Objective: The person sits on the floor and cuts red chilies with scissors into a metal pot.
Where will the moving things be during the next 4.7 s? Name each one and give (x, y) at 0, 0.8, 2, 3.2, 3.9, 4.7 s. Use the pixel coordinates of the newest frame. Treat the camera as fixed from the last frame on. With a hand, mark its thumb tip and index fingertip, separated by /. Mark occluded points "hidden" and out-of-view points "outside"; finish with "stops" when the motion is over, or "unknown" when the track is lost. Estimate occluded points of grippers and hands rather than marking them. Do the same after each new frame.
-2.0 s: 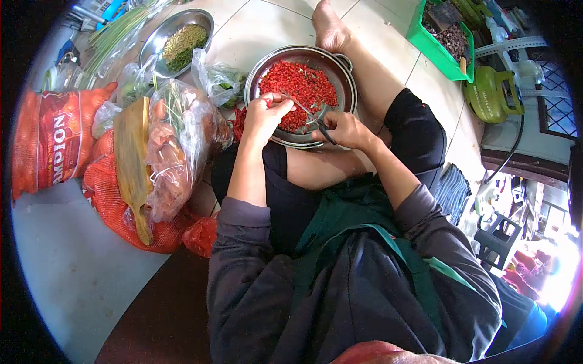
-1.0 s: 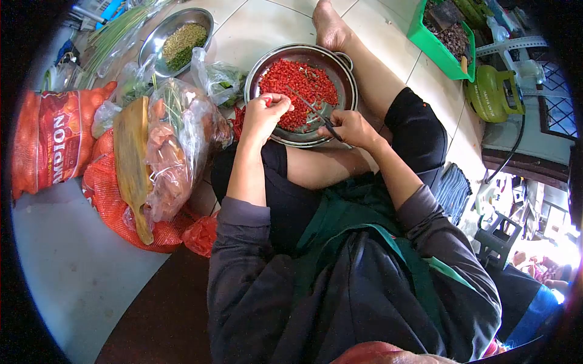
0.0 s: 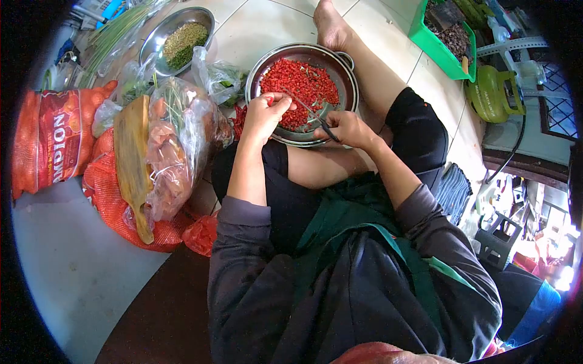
black-handled scissors: (316, 117) (324, 113) (317, 110) (314, 105) (313, 108) (311, 110)
handful of whole red chilies: (277, 99) (274, 97) (268, 87) (272, 92) stops
left hand: (290, 99)/(290, 100) (283, 94)/(284, 99) (280, 85)/(274, 82) (283, 89)/(282, 82) (284, 89)/(283, 86) (286, 89)/(285, 87)
right hand: (317, 133)/(331, 132) (323, 131)/(339, 129) (312, 129)/(325, 130) (311, 127)/(330, 124) (311, 127)/(325, 121) (311, 129)/(327, 126)

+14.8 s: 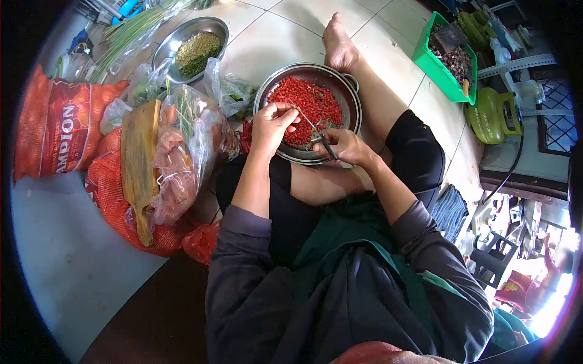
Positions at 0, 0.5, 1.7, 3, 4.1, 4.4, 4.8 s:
black-handled scissors: (318, 133) (317, 131) (316, 134) (326, 122) (338, 113) (333, 116) (329, 121)
left hand: (294, 109)/(295, 108) (298, 113)/(298, 112) (296, 112)/(295, 111) (282, 107)/(286, 105) (251, 49)/(243, 46) (240, 42)/(229, 34) (235, 38)/(224, 28)
right hand: (315, 147)/(330, 149) (312, 146)/(328, 143) (313, 148)/(328, 147) (327, 142)/(342, 136) (353, 132)/(358, 120) (348, 132)/(352, 119) (347, 135)/(345, 121)

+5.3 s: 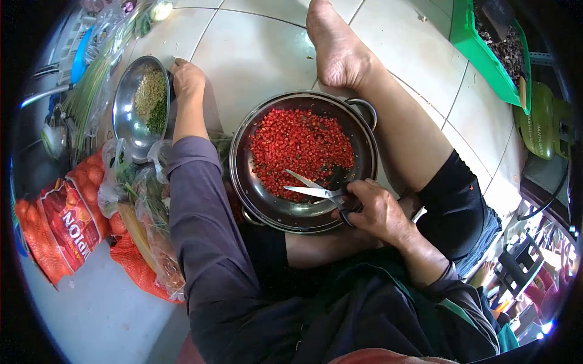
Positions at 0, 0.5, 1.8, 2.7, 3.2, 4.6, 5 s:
black-handled scissors: (328, 194) (329, 193) (347, 187) (330, 236) (335, 218) (331, 229) (331, 230)
handful of whole red chilies: hidden hidden (254, 177) (317, 235) (280, 213) (304, 225) (305, 226)
left hand: (186, 66)/(177, 62) (187, 66)/(183, 64) (273, 185)/(253, 154) (328, 241)/(327, 225) (292, 207)/(292, 202) (303, 214)/(302, 217) (301, 215)/(300, 215)
right hand: (351, 212)/(351, 192) (345, 213)/(352, 191) (344, 218)/(363, 198) (347, 245)/(347, 235) (334, 244)/(354, 226) (330, 252)/(346, 238) (329, 254)/(344, 240)

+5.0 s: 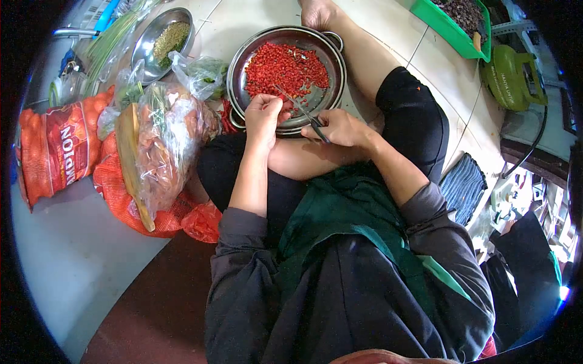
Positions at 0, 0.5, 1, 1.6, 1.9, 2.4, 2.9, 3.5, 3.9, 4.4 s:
right hand: (304, 133)/(320, 135) (303, 134)/(317, 133) (306, 131)/(322, 132) (305, 133)/(321, 133) (304, 132)/(320, 129) (305, 134)/(319, 130) (304, 132)/(321, 130) (306, 131)/(321, 128) (307, 133)/(322, 130) (309, 127)/(328, 126)

